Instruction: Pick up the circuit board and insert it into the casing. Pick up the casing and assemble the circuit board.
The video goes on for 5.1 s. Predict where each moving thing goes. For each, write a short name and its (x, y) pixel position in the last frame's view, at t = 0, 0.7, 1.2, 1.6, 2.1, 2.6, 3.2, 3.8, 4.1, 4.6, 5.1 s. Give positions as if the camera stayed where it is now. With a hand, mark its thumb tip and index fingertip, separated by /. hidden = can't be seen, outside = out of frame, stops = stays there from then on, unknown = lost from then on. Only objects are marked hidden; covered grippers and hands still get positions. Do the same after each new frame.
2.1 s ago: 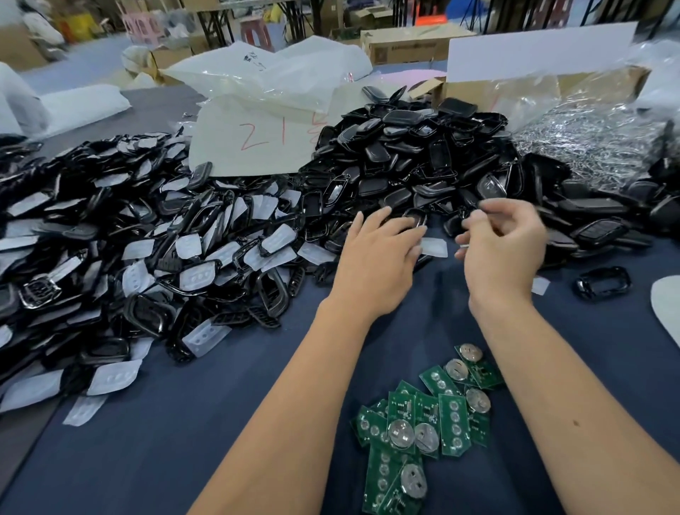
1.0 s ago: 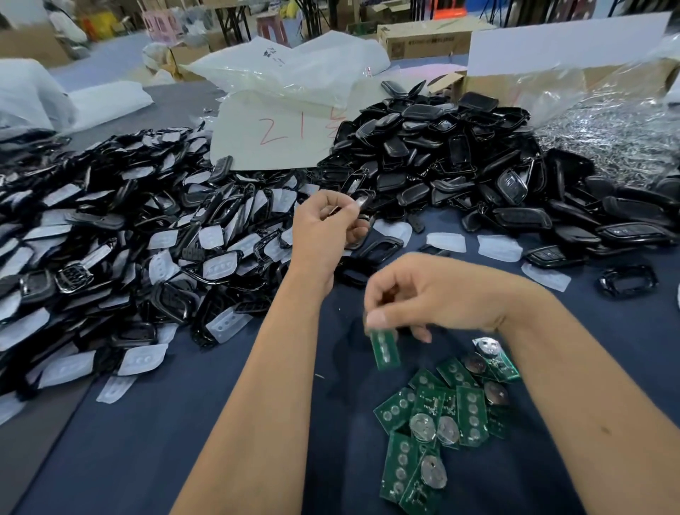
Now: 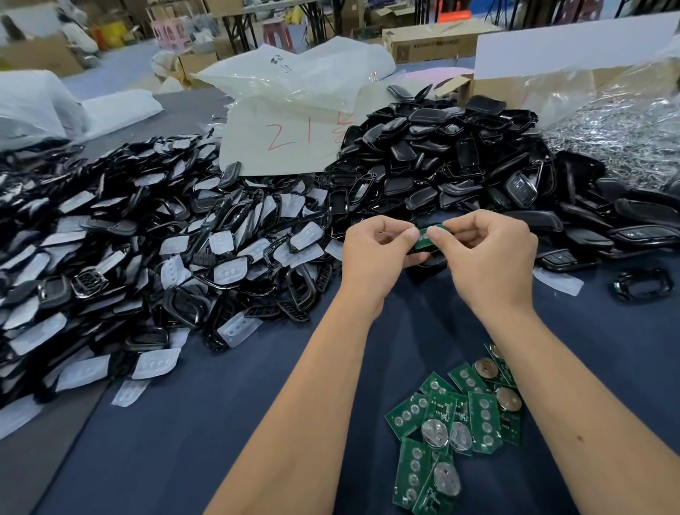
green circuit board: (425, 238) (423, 235) (421, 233) (282, 189) (191, 206) (270, 187) (441, 289) stops
black key fob casing: (422, 243) (422, 237) (420, 232) (275, 186) (185, 206) (264, 185) (441, 289) stops
black key fob cover with button pad: hidden hidden hidden hidden hidden (312, 184) (432, 250) (447, 243) (453, 223) (451, 220) (450, 213)
left hand: (410, 236)/(413, 237) (412, 242)/(408, 234) (410, 241)/(408, 229) (266, 184)/(262, 164) (176, 207)/(172, 193) (258, 182)/(251, 166) (424, 228)/(430, 230) (434, 238)/(434, 241) (439, 234)/(439, 236) (440, 229)/(439, 236) (434, 230)/(429, 235)
right hand: (432, 224)/(440, 228) (426, 228)/(453, 229) (425, 232)/(430, 233) (313, 229)/(312, 224) (266, 246)/(259, 246) (324, 180)/(328, 187) (442, 243)/(437, 255) (450, 223)/(462, 211) (466, 220)/(463, 207) (468, 221)/(471, 208) (452, 217)/(460, 212)

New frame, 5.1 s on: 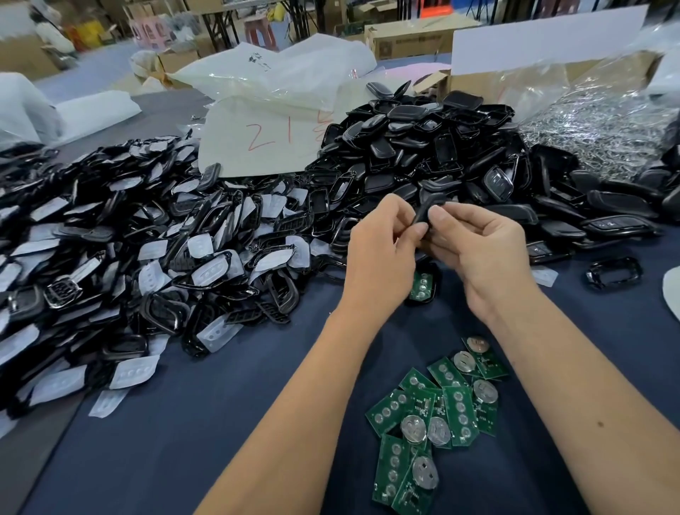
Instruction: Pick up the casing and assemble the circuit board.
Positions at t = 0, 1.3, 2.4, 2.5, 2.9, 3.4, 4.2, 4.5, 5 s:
green circuit board: (422, 287) (399, 240) hidden hidden hidden hidden hidden hidden hidden
black key fob casing: (423, 287) (398, 240) (416, 246) (417, 244) (418, 245) (422, 253) (427, 240) (423, 240) (420, 249)
black key fob cover with button pad: (427, 209) (430, 235) (429, 232) (431, 229) (426, 236) (424, 247) (428, 235) (424, 236) (421, 246)
left hand: (413, 227)/(408, 231) (397, 237)/(390, 237) (410, 246)/(422, 232) (418, 251)/(428, 235) (424, 257)/(423, 243) (409, 271)/(419, 247) (408, 252)/(406, 240) (402, 252)/(403, 236) (410, 260)/(410, 225)
right hand: (430, 213)/(438, 208) (444, 224)/(425, 219) (426, 229)/(427, 223) (425, 230)/(428, 224) (418, 229)/(426, 229) (419, 257)/(420, 238) (436, 240)/(430, 227) (428, 245)/(425, 227) (414, 259)/(410, 241)

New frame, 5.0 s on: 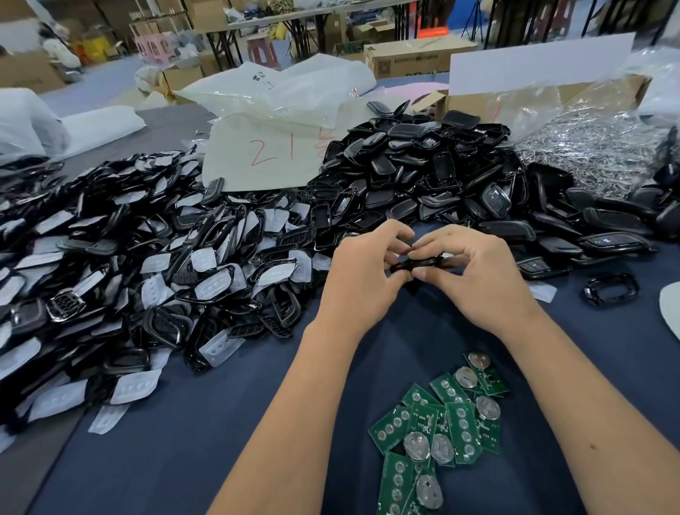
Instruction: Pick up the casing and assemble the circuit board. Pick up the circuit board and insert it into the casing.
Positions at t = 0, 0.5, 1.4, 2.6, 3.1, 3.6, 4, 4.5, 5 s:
black key fob casing: (421, 264) (418, 240) (413, 246) hidden hidden hidden hidden hidden hidden
black key fob cover with button pad: (422, 261) (420, 238) (413, 243) hidden hidden hidden hidden hidden hidden
green circuit board: (391, 428) (391, 428) (391, 428) (391, 428) (391, 428) (387, 432) (366, 365) (423, 236) (426, 238)
black key fob casing: hidden hidden hidden hidden (374, 256) (370, 247) (372, 234) (393, 243) (402, 242)
left hand: (411, 275)/(411, 241) (411, 258)/(402, 223) (417, 260)/(409, 250) (386, 255)/(392, 246) (366, 248)/(367, 243) (383, 240)/(377, 251) (379, 238)/(360, 225) (385, 244)/(392, 226) (393, 245)/(402, 234)
right hand: (414, 274)/(411, 257) (429, 241)/(436, 204) (431, 228)/(441, 270) (556, 217)/(550, 207) (395, 345)/(399, 342) (385, 428)/(380, 400) (374, 366)/(375, 362) (435, 230)/(437, 234) (431, 230)/(437, 234)

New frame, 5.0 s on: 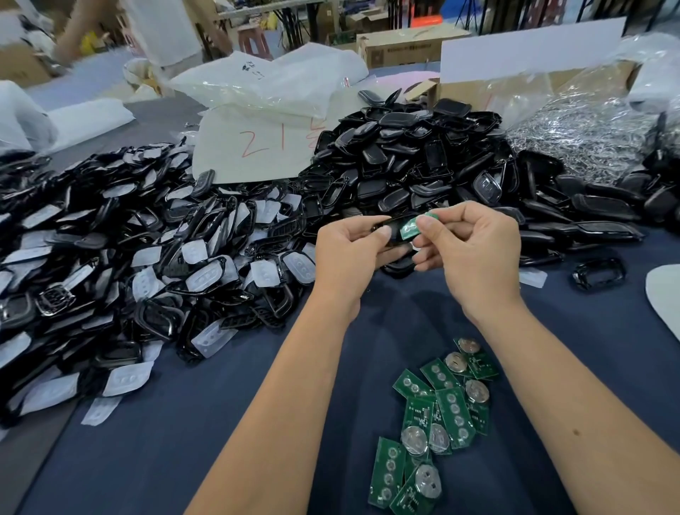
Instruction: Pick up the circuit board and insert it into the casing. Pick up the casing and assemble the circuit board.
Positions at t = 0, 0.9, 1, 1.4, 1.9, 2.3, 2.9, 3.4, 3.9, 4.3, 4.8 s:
green circuit board: (416, 226) (407, 238) (407, 236) (398, 235) (302, 206) (147, 233) (141, 237) (234, 202) (423, 285) stops
black key fob casing: (393, 230) (398, 237) (400, 233) (395, 232) (287, 200) (129, 233) (126, 237) (223, 197) (423, 286) stops
black key fob cover with button pad: hidden hidden hidden hidden hidden hidden hidden (299, 199) (409, 219) (397, 236) (408, 240)
left hand: (385, 234)/(393, 222) (393, 240)/(395, 231) (394, 242)/(394, 231) (386, 239)/(389, 227) (291, 191)/(288, 186) (121, 225)/(116, 225) (121, 229)/(115, 231) (221, 192)/(217, 191) (387, 219)/(395, 238) (379, 241)/(379, 238) (389, 228)/(403, 236)
right hand: (422, 218)/(427, 222) (404, 232)/(418, 238) (406, 230)/(420, 238) (398, 235)/(407, 223) (313, 213)/(319, 217) (211, 267)/(193, 258) (233, 265)/(227, 275) (311, 201)/(321, 225) (423, 222)/(414, 218) (407, 222)/(407, 203) (417, 227)/(417, 227)

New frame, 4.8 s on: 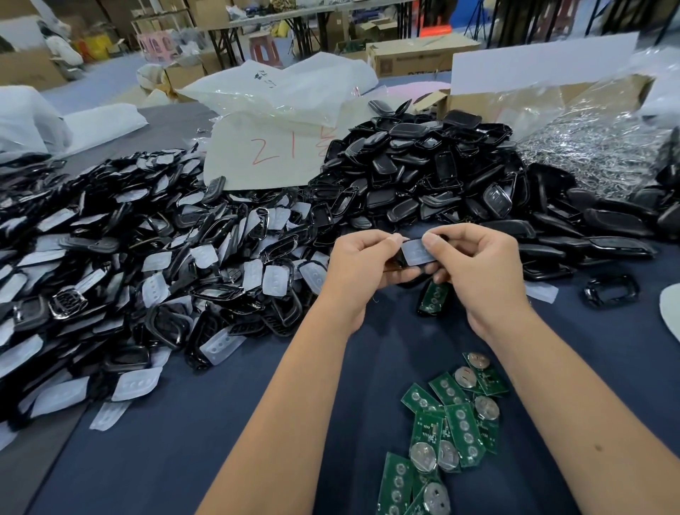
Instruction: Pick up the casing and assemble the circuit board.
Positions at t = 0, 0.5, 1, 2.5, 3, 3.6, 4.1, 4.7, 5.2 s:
black key fob cover with button pad: (418, 252) (418, 253) (419, 251) (395, 255) (410, 237) (419, 237) (416, 236) (450, 230) (463, 219)
left hand: (399, 239)/(412, 248) (406, 254)/(404, 253) (405, 252)/(405, 249) (387, 252)/(388, 256) (374, 216)/(395, 243) (409, 240)/(411, 245) (407, 237)/(402, 249) (430, 253)/(422, 248) (438, 289)/(428, 282)
right hand: (426, 239)/(426, 239) (430, 240)/(424, 235) (417, 244)/(419, 235) (405, 262)/(397, 250) (416, 236)/(411, 242) (430, 240)/(431, 222) (431, 237)/(431, 227) (462, 218)/(446, 223) (479, 214)/(454, 205)

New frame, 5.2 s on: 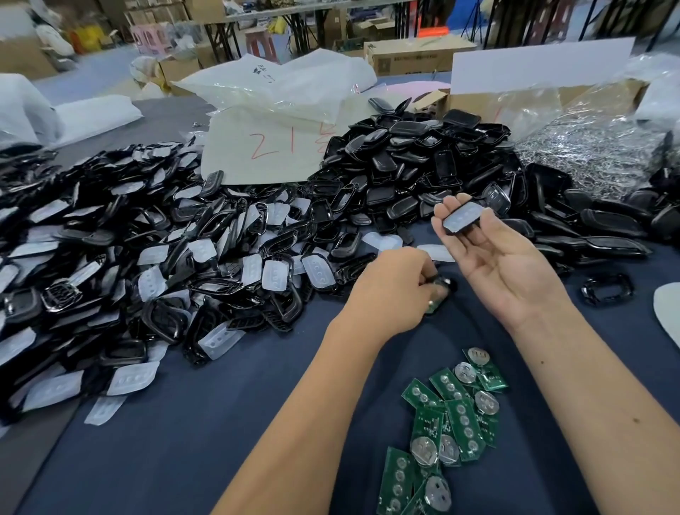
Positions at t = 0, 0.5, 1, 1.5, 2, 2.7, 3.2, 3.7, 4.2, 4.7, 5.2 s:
green circuit board: (436, 298) (386, 244) (387, 242) (400, 236) hidden hidden hidden hidden hidden hidden hidden
black key fob casing: (440, 292) (385, 244) (387, 243) (400, 241) (424, 247) (427, 259) (429, 260) (427, 256) (414, 234) (414, 233) (429, 238)
black key fob cover with button pad: (463, 217) (425, 241) (420, 244) (419, 248) (429, 241) (428, 255) (428, 256) (427, 252) (412, 232) (412, 231) (426, 236)
left hand: (438, 286)/(427, 279) (384, 247)/(382, 247) (383, 247)/(382, 244) (397, 246)/(394, 248) (423, 258)/(422, 247) (423, 267)/(427, 258) (418, 274)/(423, 261) (413, 270)/(415, 238) (427, 259)/(413, 242) (423, 255)/(417, 244) (411, 230)/(411, 232)
right hand: (479, 212)/(454, 203) (439, 232)/(419, 226) (434, 236)/(418, 228) (429, 242)/(419, 234) (426, 238)/(426, 233) (432, 247)/(425, 236) (431, 255)/(425, 243) (415, 266)/(417, 252) (429, 224)/(431, 258) (428, 223)/(437, 258) (435, 220)/(432, 247)

